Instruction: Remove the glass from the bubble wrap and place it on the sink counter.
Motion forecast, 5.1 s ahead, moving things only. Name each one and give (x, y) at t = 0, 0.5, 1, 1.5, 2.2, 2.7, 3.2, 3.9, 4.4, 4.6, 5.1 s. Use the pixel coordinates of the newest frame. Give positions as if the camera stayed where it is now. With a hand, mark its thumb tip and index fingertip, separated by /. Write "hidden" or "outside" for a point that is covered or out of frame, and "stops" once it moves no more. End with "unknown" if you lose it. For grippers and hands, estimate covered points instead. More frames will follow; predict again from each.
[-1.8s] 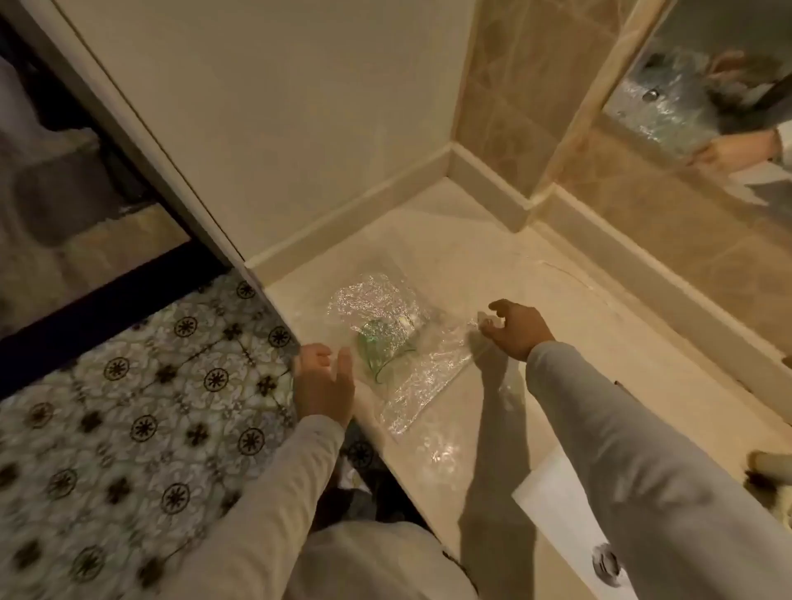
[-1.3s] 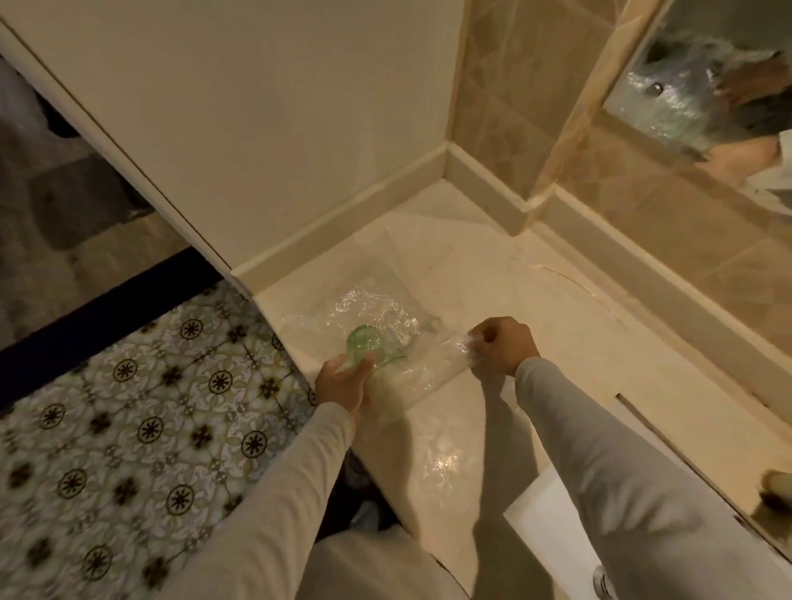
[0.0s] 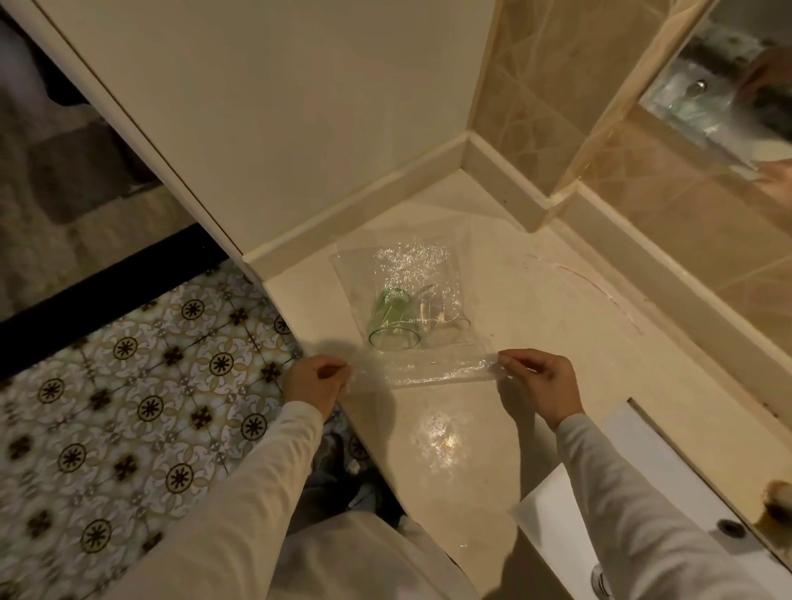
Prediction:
clear bubble wrap bag: (411, 315) (413, 306) (412, 302) (408, 321) (412, 325) (409, 334) (406, 310) (425, 336) (436, 336) (427, 324) (414, 327)
left hand: (349, 373)/(349, 368) (437, 372)/(433, 356) (422, 378)/(416, 377) (336, 421)/(345, 410) (350, 394)/(339, 383) (400, 447)/(396, 436) (435, 384)/(478, 390) (456, 340)/(470, 355) (473, 345)/(515, 319) (400, 359)/(453, 286) (475, 300)/(496, 304)
right hand: (500, 364)/(499, 359) (507, 372)/(503, 366) (450, 379)/(432, 371) (485, 394)/(467, 388) (498, 401)/(494, 397) (474, 389)/(489, 386) (467, 398)/(456, 388) (482, 413)/(474, 405) (513, 353)/(473, 372) (476, 334)/(464, 341) (431, 410)/(438, 390)

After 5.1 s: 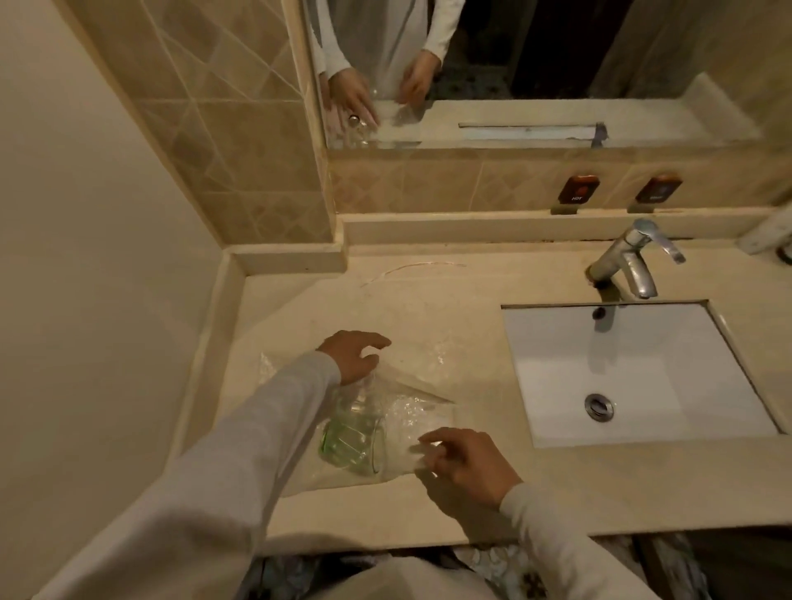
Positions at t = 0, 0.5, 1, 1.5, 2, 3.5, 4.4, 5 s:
clear bubble wrap bag: (359, 423) (367, 427) (367, 422) (349, 421) (344, 414) (331, 404) stops
clear drinking glass: (359, 398) (359, 398) (359, 398) (361, 392) (366, 393) (423, 400) (454, 405) (475, 331)
left hand: (374, 357)/(388, 344) (419, 384)/(427, 364) (397, 302)/(398, 299) (337, 377)/(339, 374) (352, 393)/(338, 395) (389, 400)/(404, 395) (411, 380)/(420, 366) (450, 321)/(454, 316)
right hand: (437, 460)/(423, 442) (430, 469)/(421, 458) (435, 479)/(424, 469) (440, 396)/(433, 402) (440, 396)/(432, 407) (471, 359)/(455, 374) (469, 388)/(481, 403) (487, 333)/(493, 339)

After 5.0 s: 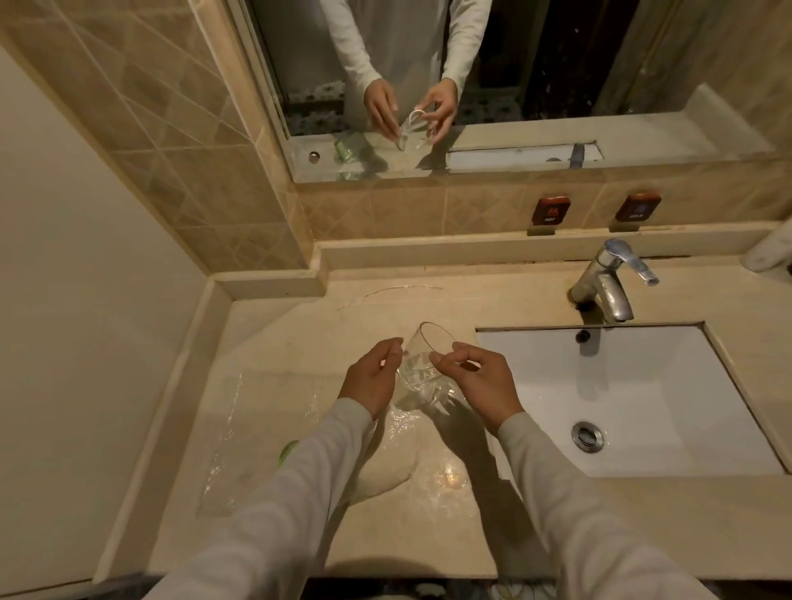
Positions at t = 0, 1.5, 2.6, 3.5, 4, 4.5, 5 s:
clear bubble wrap bag: (291, 433) (291, 433) (329, 435) (306, 448) (302, 445) (305, 438) (307, 444)
green drinking glass: (291, 453) (291, 453) (291, 453) (309, 465) (319, 460) (340, 449) (365, 432)
clear drinking glass: (427, 356) (458, 295) stops
left hand: (396, 347)/(405, 341) (432, 271)/(441, 283) (309, 417)/(306, 399) (305, 479)/(295, 452) (319, 481)/(302, 453) (328, 476)/(322, 446) (342, 463)/(338, 428)
right hand: (431, 359)/(440, 365) (445, 311)/(457, 308) (397, 357)/(411, 334) (374, 452)/(387, 441) (393, 424)/(387, 432) (405, 398)/(400, 422) (408, 407)/(402, 413)

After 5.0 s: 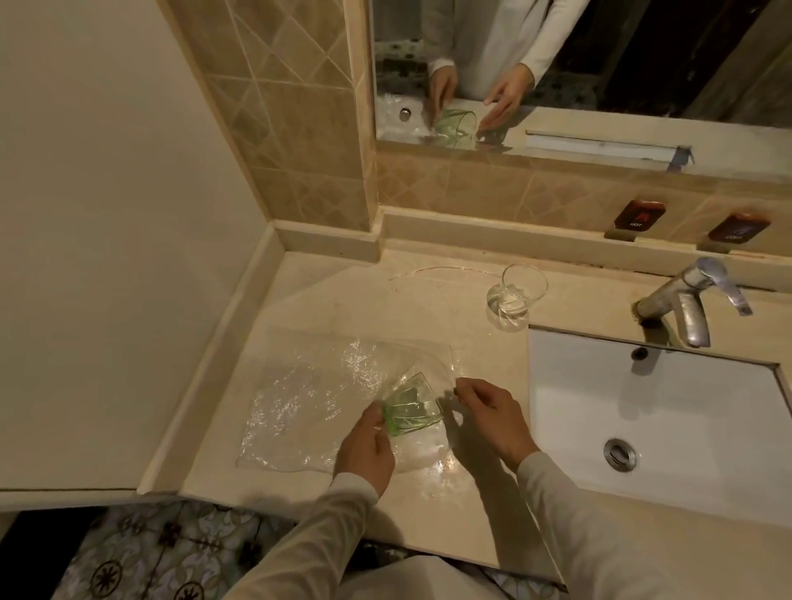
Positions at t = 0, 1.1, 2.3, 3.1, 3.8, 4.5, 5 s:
clear bubble wrap bag: (344, 406) (351, 398) (351, 398) (368, 393) (348, 337) (307, 354) (302, 344)
green drinking glass: (411, 407) (469, 348) (463, 271) stops
left hand: (379, 432)/(379, 396) (437, 326)/(458, 331) (443, 244)/(452, 255) (407, 349)/(404, 327) (301, 303)/(299, 310) (336, 370)/(307, 328) (346, 416)/(330, 356)
right hand: (460, 391)/(453, 396) (479, 348)/(478, 343) (447, 283)/(452, 282) (451, 287)/(460, 272) (407, 341)/(416, 341) (360, 313)/(386, 294) (344, 341)/(368, 300)

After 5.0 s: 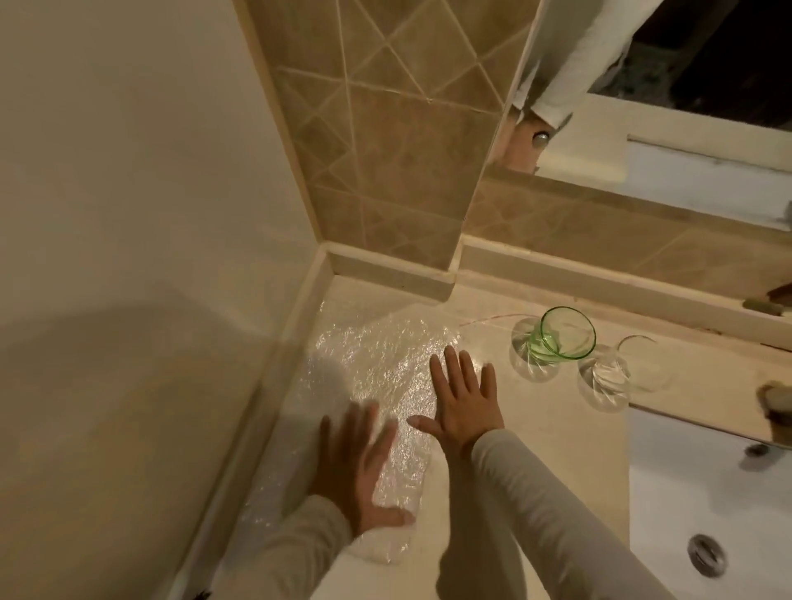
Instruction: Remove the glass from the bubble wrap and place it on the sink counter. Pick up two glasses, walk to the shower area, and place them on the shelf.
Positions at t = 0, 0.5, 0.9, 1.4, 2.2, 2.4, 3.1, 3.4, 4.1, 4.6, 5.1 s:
clear bubble wrap bag: (359, 414) (352, 432) (352, 432) (352, 432) (352, 432) (352, 432) (352, 432) hidden hidden hidden hidden
green drinking glass: (561, 336) (561, 336) (561, 336) (560, 338) (574, 322) (585, 307) outside outside hidden hidden hidden
clear drinking glass: (632, 365) (632, 365) (632, 365) (636, 366) (669, 349) (695, 350) outside outside hidden hidden hidden
left hand: (414, 522)/(388, 424) (449, 527)/(423, 436) (550, 388)/(528, 378) (601, 381)/(544, 317) (627, 353)/(588, 307) (644, 337)/(597, 296) outside outside unknown
right hand: (409, 412)/(436, 354) (463, 389)/(469, 351) (679, 370)/(653, 409) (603, 389)/(674, 352) (643, 358)/(682, 335) (674, 356)/(707, 332) outside outside unknown

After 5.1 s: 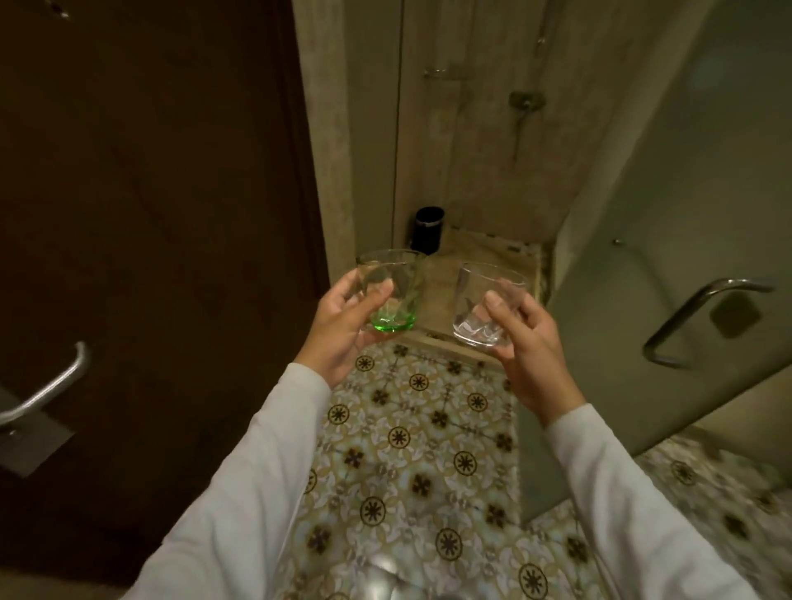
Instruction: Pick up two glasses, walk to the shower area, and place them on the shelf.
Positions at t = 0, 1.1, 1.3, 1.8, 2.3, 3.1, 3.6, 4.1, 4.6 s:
green drinking glass: (391, 291) (502, 146) (496, 136) (491, 104) (514, 83) (495, 45) (470, 33) (453, 38) (444, 48)
clear drinking glass: (485, 304) (553, 158) (542, 143) (528, 109) (547, 85) (523, 49) (498, 37) (474, 34) (456, 48)
left hand: (389, 285)/(384, 271) (503, 138)/(500, 141) (496, 127)/(493, 130) (492, 95)/(489, 103) (516, 77)/(514, 81) (497, 39)/(492, 46) (475, 31)/(469, 35) (461, 42)/(450, 35) (454, 48)/(437, 49)
right hand: (484, 298)/(489, 283) (554, 149)/(556, 149) (541, 136)/(545, 134) (527, 104)/(529, 104) (548, 77)/(548, 80) (524, 40)/(521, 49) (496, 32)/(497, 32) (471, 37)/(474, 31) (454, 51)/(456, 44)

